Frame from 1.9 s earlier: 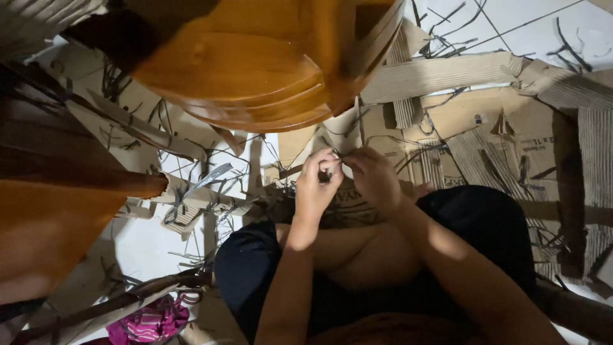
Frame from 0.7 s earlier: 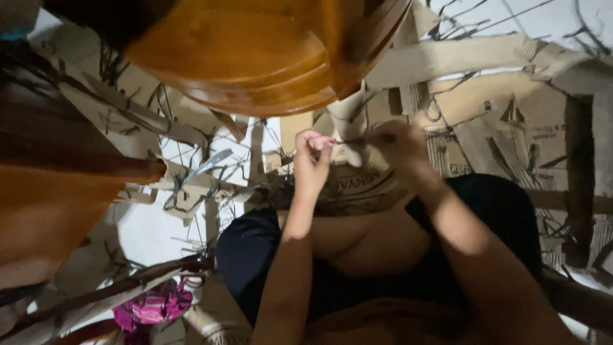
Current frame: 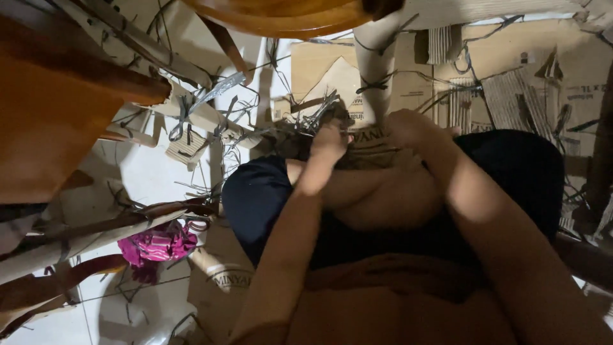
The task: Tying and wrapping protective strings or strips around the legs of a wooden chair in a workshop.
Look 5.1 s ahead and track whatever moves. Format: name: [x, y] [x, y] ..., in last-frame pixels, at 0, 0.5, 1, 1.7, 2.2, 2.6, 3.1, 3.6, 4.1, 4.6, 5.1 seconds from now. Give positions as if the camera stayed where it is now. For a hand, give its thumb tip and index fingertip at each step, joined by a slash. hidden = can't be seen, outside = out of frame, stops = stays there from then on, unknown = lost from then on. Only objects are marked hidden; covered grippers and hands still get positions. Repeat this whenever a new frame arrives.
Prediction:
black plastic string: hidden [352, 115] [355, 133] [342, 152] [345, 150] [343, 137] [361, 138] [398, 105] [397, 120] [395, 123] [402, 118]
left hand: [352, 137]/[341, 128] [351, 125]/[351, 122] [345, 129]/[343, 124] [310, 148]/[307, 145] [331, 143]/[339, 128] [330, 130]/[333, 124] [354, 126]/[357, 123] [358, 109]/[364, 107] [360, 118]/[364, 116] [349, 116]/[353, 116] [365, 116]/[367, 118]
right hand: [387, 138]/[398, 144] [379, 141]/[388, 141] [363, 144]/[366, 139] [364, 148]/[372, 155] [358, 154]/[365, 150] [341, 142]/[348, 135] [373, 128]/[378, 141] [443, 100]/[435, 97] [440, 122]/[434, 123] [451, 113]/[436, 110] [457, 116]/[457, 123]

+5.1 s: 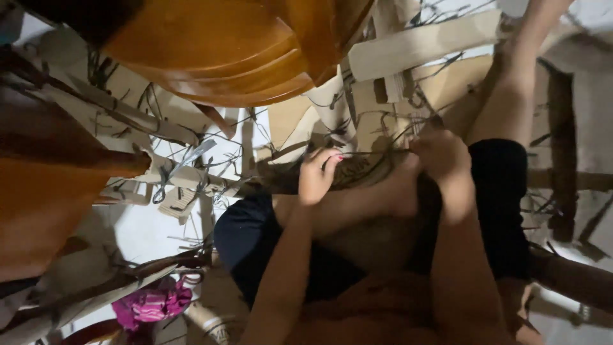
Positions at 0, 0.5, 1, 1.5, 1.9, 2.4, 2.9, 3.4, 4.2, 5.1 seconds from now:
black plastic string: [374, 152] [372, 150] [362, 148] [361, 128] [350, 125] [337, 154] [359, 170] [359, 163] [344, 152] [350, 161]
left hand: [340, 155]/[341, 157] [347, 148]/[349, 150] [346, 150]/[343, 148] [308, 134]/[305, 119] [325, 133]/[327, 129] [328, 169]/[332, 166] [347, 163]/[348, 162] [358, 157]/[359, 163] [342, 152]/[341, 148] [349, 159]/[350, 160]
right hand: [424, 145]/[426, 151] [398, 130]/[394, 132] [395, 144]/[391, 141] [402, 114]/[400, 96] [358, 118]/[357, 115] [369, 140]/[360, 137] [377, 160]/[382, 160] [358, 166]/[371, 170] [353, 161]/[352, 163] [351, 166]/[350, 161]

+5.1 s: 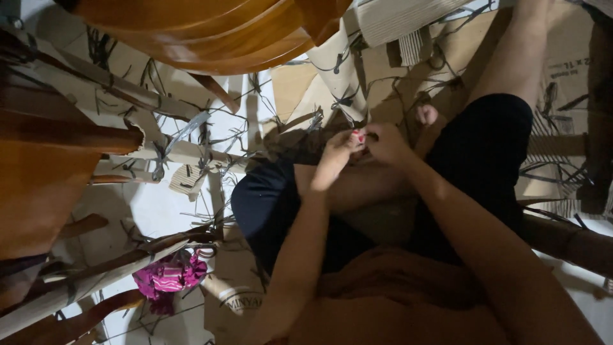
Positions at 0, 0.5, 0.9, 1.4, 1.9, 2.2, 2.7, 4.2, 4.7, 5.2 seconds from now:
black plastic string: [361, 132] [352, 128] [359, 117] [366, 121] [369, 114] [369, 115] [367, 124] [363, 119] stops
left hand: [360, 131]/[361, 132] [321, 128]/[324, 124] [320, 125]/[321, 123] [358, 128]/[354, 128] [364, 119]/[358, 120] [364, 125]/[359, 120] [366, 122]/[362, 118] [362, 125]/[357, 122] stops
right hand: [362, 138]/[361, 133] [371, 126]/[369, 130] [388, 107]/[382, 104] [390, 109]/[384, 107] [386, 110]/[382, 109] [385, 110]/[383, 110] [370, 132]/[369, 134] [365, 121]/[364, 118] [367, 119]/[364, 119] [368, 116]/[365, 115]

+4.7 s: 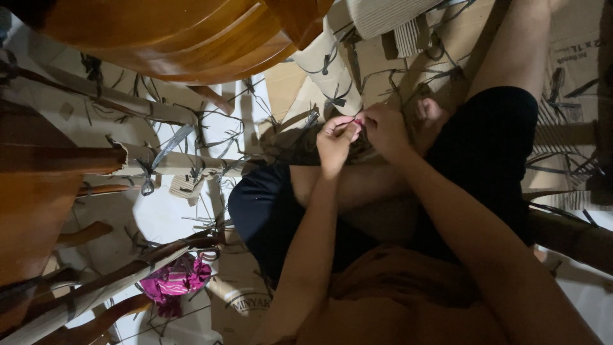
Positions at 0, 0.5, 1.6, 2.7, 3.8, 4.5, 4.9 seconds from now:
left hand: [356, 124]/[352, 118] [357, 123]/[354, 120] [350, 121]/[349, 120] [353, 122]/[349, 118] [346, 121]/[345, 122] [344, 119]/[344, 118] [333, 118]/[338, 117]
right hand: [365, 117]/[361, 117] [365, 114]/[362, 113] [365, 139]/[364, 142] [370, 135]/[371, 138] [373, 123]/[371, 129] [377, 119]/[376, 125] [385, 106]/[385, 115]

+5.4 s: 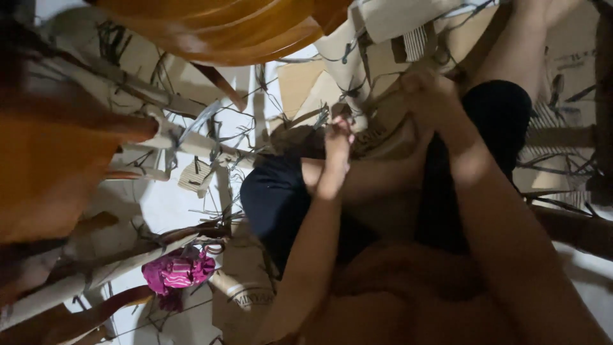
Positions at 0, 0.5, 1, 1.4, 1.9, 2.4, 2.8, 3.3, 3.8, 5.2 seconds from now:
varnished wooden chair: [225, 25] [225, 25] [225, 25] [225, 25] outside outside outside outside outside outside
left hand: [344, 119]/[344, 117] [366, 122]/[356, 112] [360, 122]/[350, 112] [358, 116]/[345, 107] [348, 118]/[335, 107] [348, 120]/[336, 107] [329, 118]/[320, 107] [283, 95]/[249, 98] [276, 73]/[245, 69] [300, 102]/[283, 93]
right hand: [404, 90]/[411, 80] [409, 88]/[408, 82] [405, 93]/[405, 87] [356, 121]/[360, 87] [338, 99]/[356, 80] [334, 94]/[346, 73] [351, 74]/[362, 46] [377, 51]/[396, 34] [403, 36]/[416, 11] [408, 13]/outside

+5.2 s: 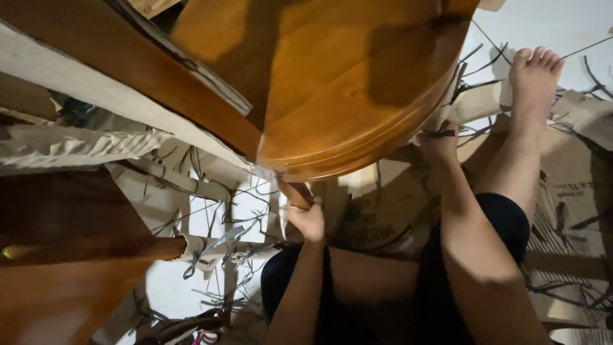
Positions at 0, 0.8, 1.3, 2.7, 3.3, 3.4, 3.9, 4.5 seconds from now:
varnished wooden chair: [330, 81] [340, 90] [344, 78] [295, 189] stops
small cardboard piece: hidden hidden hidden [360, 230] [354, 231] [354, 231] [347, 245] [335, 246]
left hand: [318, 199]/[304, 191] [331, 206]/[287, 200] [335, 202]/[297, 198] [344, 222]/[337, 235] [345, 226]/[339, 226] [342, 226]/[340, 233] [333, 245]/[342, 247] [318, 240]/[316, 239]
right hand: [418, 136]/[433, 122] [387, 186]/[385, 169] [383, 182]/[384, 171] [373, 258]/[370, 218] [373, 230]/[372, 207] [371, 231]/[367, 203] [367, 240]/[358, 231] [350, 235]/[343, 219]

